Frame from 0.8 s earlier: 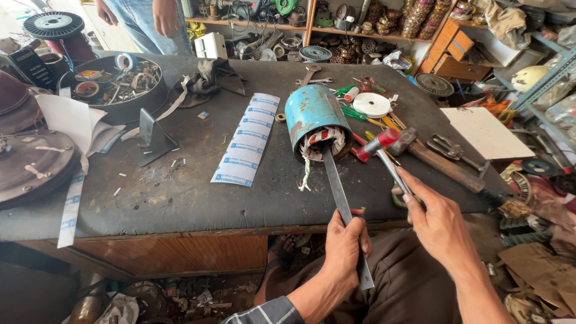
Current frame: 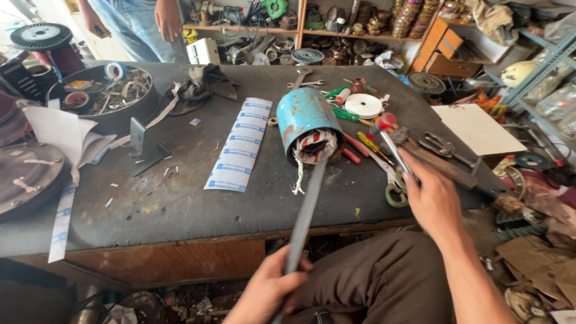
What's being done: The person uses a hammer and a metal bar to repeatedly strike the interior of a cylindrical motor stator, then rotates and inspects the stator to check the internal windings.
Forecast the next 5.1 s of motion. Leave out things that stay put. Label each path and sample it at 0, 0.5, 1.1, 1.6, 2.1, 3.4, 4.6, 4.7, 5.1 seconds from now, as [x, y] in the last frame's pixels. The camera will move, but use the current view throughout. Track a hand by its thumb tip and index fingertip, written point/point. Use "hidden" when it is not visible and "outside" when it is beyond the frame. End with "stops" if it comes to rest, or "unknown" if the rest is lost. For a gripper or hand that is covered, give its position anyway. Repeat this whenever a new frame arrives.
red-headed mallet with grey grip: [403, 165] [392, 152] stops
flat metal bar: [302, 225] [201, 187] [193, 172] [195, 167] [203, 141] stops
blue cylindrical motor stator: [308, 124] [308, 124] [308, 124] [308, 124] [305, 124] [302, 109] [321, 108] [321, 108] [318, 112]
left hand: [306, 277]/[307, 267] [206, 218]/[188, 186] [198, 187]/[184, 160] [200, 184]/[181, 161] [299, 113]/[290, 78] [283, 89]/[280, 70] [313, 144]/[304, 77] [314, 144]/[304, 77] [310, 146]/[301, 78]
right hand: [405, 172]/[402, 146] [371, 173]/[366, 152] [309, 180]/[312, 155] [331, 171]/[330, 157] [327, 133]/[324, 113] [316, 92]/[316, 84] [345, 93]/[344, 91] stops

